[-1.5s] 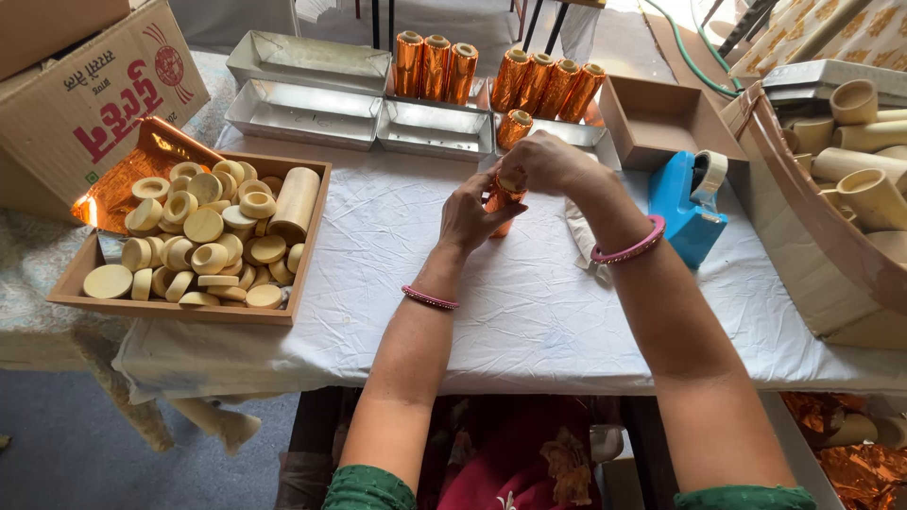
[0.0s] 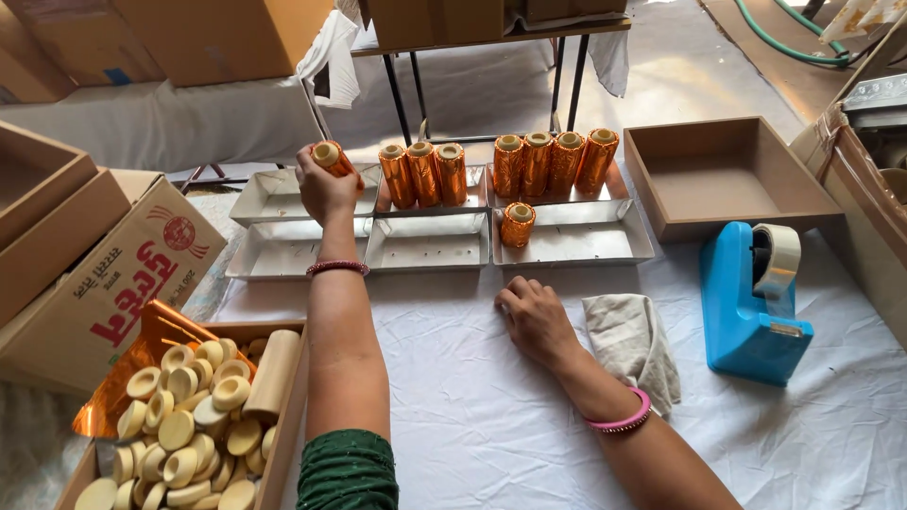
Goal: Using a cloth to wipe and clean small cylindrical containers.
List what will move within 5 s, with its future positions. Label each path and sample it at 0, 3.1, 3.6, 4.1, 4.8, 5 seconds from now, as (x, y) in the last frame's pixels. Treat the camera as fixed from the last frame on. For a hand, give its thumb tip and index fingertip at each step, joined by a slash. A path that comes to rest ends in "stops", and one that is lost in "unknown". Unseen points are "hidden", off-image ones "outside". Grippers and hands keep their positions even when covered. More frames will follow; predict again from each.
orange foil-wrapped cylinder: (337, 169) (362, 219) stops
plain wooden cylindrical container: hidden (489, 414) (489, 414) (489, 414) (507, 386) (526, 328)
off-white wiping cloth: (632, 344) (632, 344) (632, 344) (645, 379) (621, 356) (546, 331)
right hand: (504, 308)/(502, 304) (510, 362)/(525, 356) (595, 336)/(607, 327) (599, 349)/(610, 343) (619, 354)/(605, 333) (556, 341)/(554, 311)

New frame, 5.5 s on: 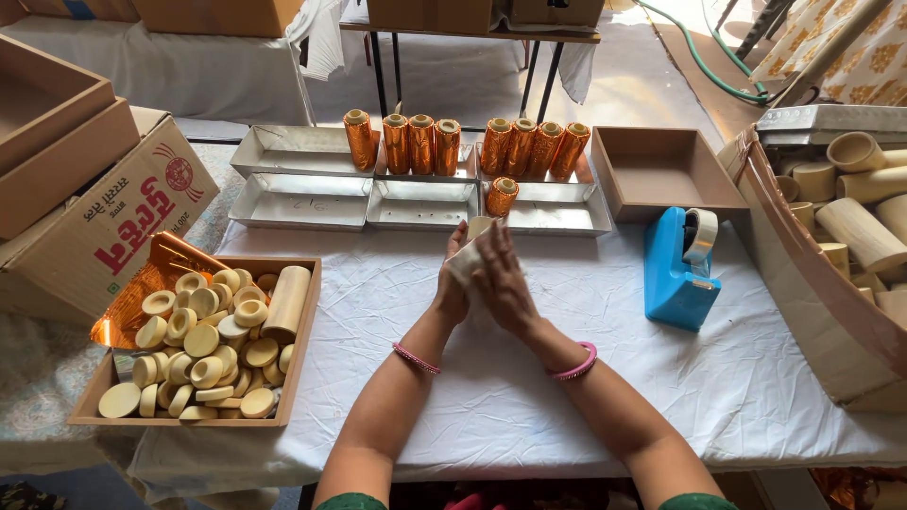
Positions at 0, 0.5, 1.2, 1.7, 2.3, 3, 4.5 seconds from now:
plain wooden cylindrical container: (478, 248) (475, 251) (480, 237) (492, 238) (473, 267) (460, 287) (469, 246)
off-white wiping cloth: (476, 264) (478, 275) (481, 273) (498, 261) (477, 284) (490, 292) (485, 251)
left hand: (471, 245)/(476, 225) (462, 246)/(477, 228) (459, 224)/(480, 213) (481, 224)/(496, 215) (478, 273)/(461, 246) (477, 296)/(450, 257) (449, 224)/(456, 204)
right hand: (480, 270)/(482, 233) (459, 301)/(461, 252) (463, 292)/(460, 254) (496, 270)/(485, 242) (478, 284)/(473, 271) (538, 299)/(544, 280) (457, 246)/(461, 205)

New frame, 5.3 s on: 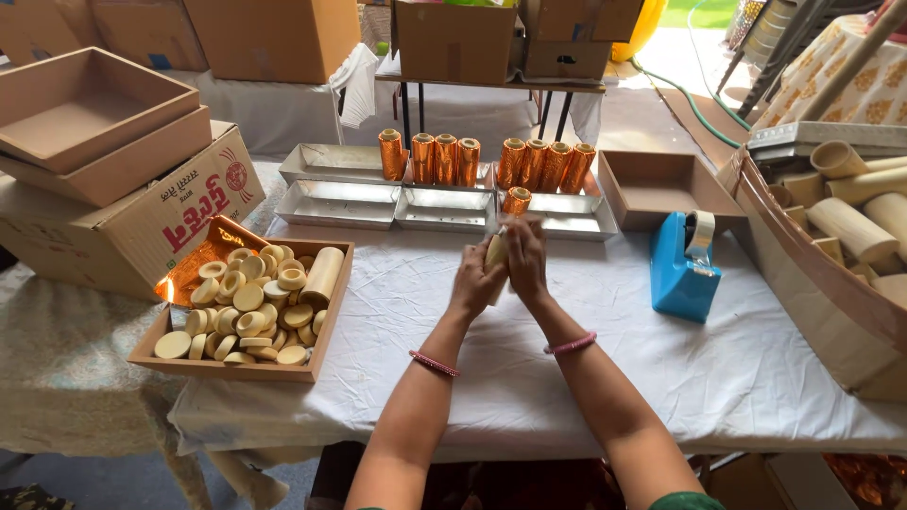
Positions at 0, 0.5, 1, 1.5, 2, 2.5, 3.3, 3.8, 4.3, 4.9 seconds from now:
plain wooden cylindrical container: (495, 258) (496, 268) (492, 270) (488, 264) (492, 257) (497, 265) (487, 260) (487, 260) (468, 243) (463, 254)
off-white wiping cloth: (512, 249) (521, 254) (501, 252) (497, 256) (495, 252) (503, 248) (492, 240) (495, 233) (497, 266) (474, 245)
left hand: (508, 265)/(494, 241) (498, 258)/(491, 238) (488, 246)/(501, 246) (481, 248)/(496, 246) (479, 246)/(493, 244) (482, 246)/(491, 239) (473, 239)/(486, 231) (475, 239)/(489, 230) (461, 237)/(442, 235) (486, 257)/(464, 232)
right hand: (508, 232)/(503, 221) (519, 227)/(516, 224) (502, 241)/(497, 226) (490, 251)/(500, 216) (492, 257)/(512, 219) (504, 251)/(512, 222) (478, 269)/(489, 228) (484, 260)/(498, 219) (499, 248)/(493, 244) (490, 265)/(481, 253)

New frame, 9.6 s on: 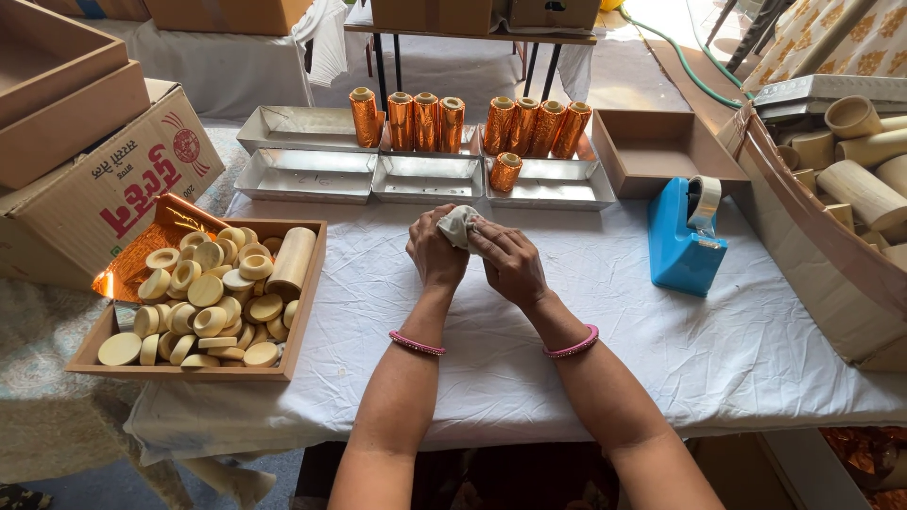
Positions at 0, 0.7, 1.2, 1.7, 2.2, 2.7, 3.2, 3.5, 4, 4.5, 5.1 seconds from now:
plain wooden cylindrical container: (451, 231) (460, 234) (491, 256) (480, 248) (501, 253) (490, 248) (481, 249) (466, 235) (460, 219) (492, 241) (487, 242)
off-white wiping cloth: (461, 227) (472, 226) (499, 206) (485, 206) (511, 202) (499, 198) (499, 203) (481, 207) (504, 252) (508, 223) (503, 211)
left hand: (469, 226)/(455, 208) (468, 235)/(461, 212) (486, 223)/(496, 210) (474, 218)/(474, 195) (501, 227)/(497, 210) (489, 226)/(489, 207) (469, 216)/(490, 207) (447, 213)/(466, 199) (456, 207)/(458, 197) (489, 222)/(502, 216) (480, 218)/(489, 211)
right hand: (479, 241)/(468, 226) (486, 237)/(475, 219) (484, 228)/(492, 191) (478, 238)/(489, 192) (500, 242)/(521, 187) (489, 246)/(506, 191) (484, 240)/(482, 207) (469, 246)/(463, 217) (517, 232)/(505, 224) (497, 227)/(511, 191) (501, 225)/(508, 191)

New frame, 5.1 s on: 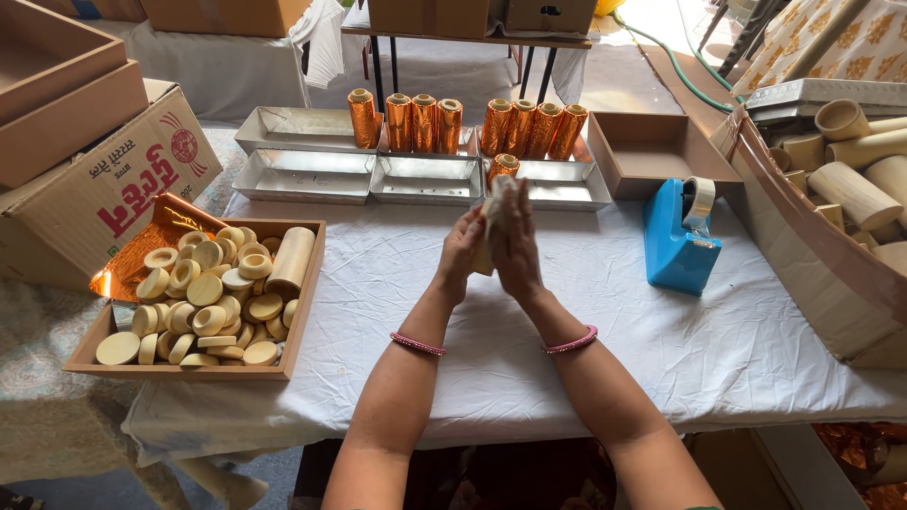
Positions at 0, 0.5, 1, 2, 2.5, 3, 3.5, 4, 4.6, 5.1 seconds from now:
off-white wiping cloth: (500, 213) (490, 218) (487, 222) (488, 214) (493, 231) (504, 220) (484, 236) (492, 234) (488, 239) (483, 239)
left hand: (478, 220)/(486, 213) (467, 216)/(478, 212) (464, 215)/(473, 213) (462, 216)/(472, 217) (463, 215)/(469, 215) (493, 233)/(481, 215) (484, 247)/(475, 219) (485, 263)/(487, 227) (491, 262)/(484, 227) (495, 260)/(484, 232)
right hand: (498, 227)/(505, 193) (488, 229)/(486, 205) (487, 231)/(483, 210) (491, 231)/(484, 210) (494, 233)/(488, 217) (507, 226)/(496, 210) (492, 239)/(488, 231) (490, 237)/(489, 225) (488, 242)/(493, 235) (486, 244)/(491, 239)

